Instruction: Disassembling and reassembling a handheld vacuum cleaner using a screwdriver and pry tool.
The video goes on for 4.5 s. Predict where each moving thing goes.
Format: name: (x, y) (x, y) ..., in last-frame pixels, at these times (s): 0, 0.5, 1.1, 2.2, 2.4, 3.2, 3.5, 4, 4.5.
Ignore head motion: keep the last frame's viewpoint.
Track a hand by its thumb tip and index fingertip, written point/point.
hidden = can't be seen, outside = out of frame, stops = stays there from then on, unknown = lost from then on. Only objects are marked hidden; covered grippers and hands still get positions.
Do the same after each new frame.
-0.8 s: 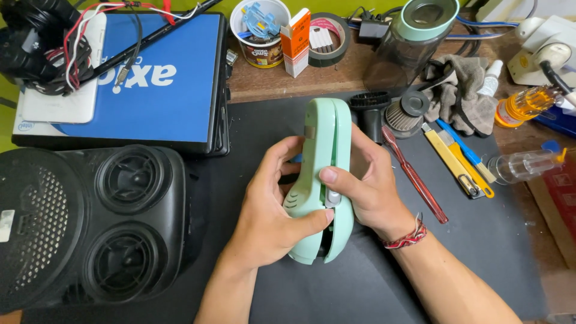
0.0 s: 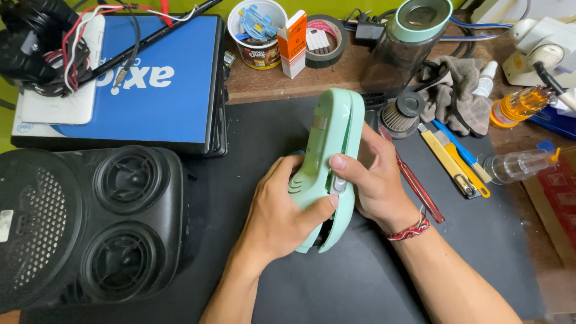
mint green handheld vacuum body: (328, 171) (330, 171) (327, 173) (326, 177) (324, 174) (308, 159) stops
left hand: (333, 197)/(314, 166) (334, 205)/(312, 162) (335, 196)/(314, 164) (327, 205)/(311, 167) (326, 200)/(310, 166) (323, 206)/(303, 145) (325, 198)/(313, 144) (328, 208)/(310, 140) (327, 207)/(303, 142)
right hand: (332, 156)/(326, 137) (332, 164)/(323, 152) (321, 163)/(319, 140) (331, 172)/(329, 129) (336, 168)/(325, 124) (318, 214)/(311, 139) (320, 208)/(307, 143) (318, 214)/(318, 165) (318, 215)/(324, 170)

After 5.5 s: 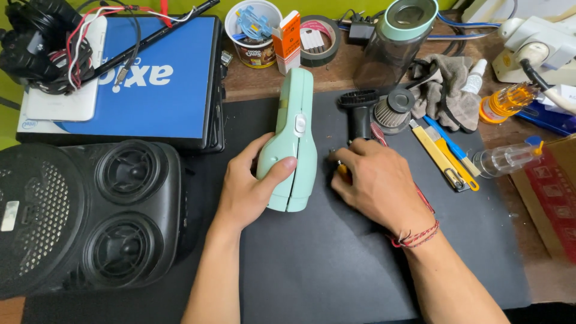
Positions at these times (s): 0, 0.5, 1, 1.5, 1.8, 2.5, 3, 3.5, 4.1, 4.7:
mint green handheld vacuum body: (291, 147) (303, 159) (318, 165) (319, 165) (318, 164) (315, 158) (318, 160) (317, 161) (311, 169) (315, 166)
red and yellow screwdriver: (343, 170) hidden hidden hidden hidden (357, 169) (357, 169) (357, 169) (357, 169) hidden
left hand: (300, 160)/(278, 135) (309, 172)/(289, 140) (328, 189)/(308, 153) (318, 233)/(300, 131) (310, 227)/(301, 131) (319, 216)/(297, 134) (316, 187)/(300, 139) (282, 159)/(281, 136) (311, 179)/(286, 138) (278, 144)/(272, 134)
right hand: (337, 176)/(342, 169) (307, 192)/(309, 138) (319, 185)/(322, 155) (328, 228)/(313, 142) (337, 226)/(312, 143) (326, 234)/(330, 120) (317, 210)/(326, 122) (333, 175)/(333, 122) (322, 179)/(326, 132) (332, 173)/(332, 134)

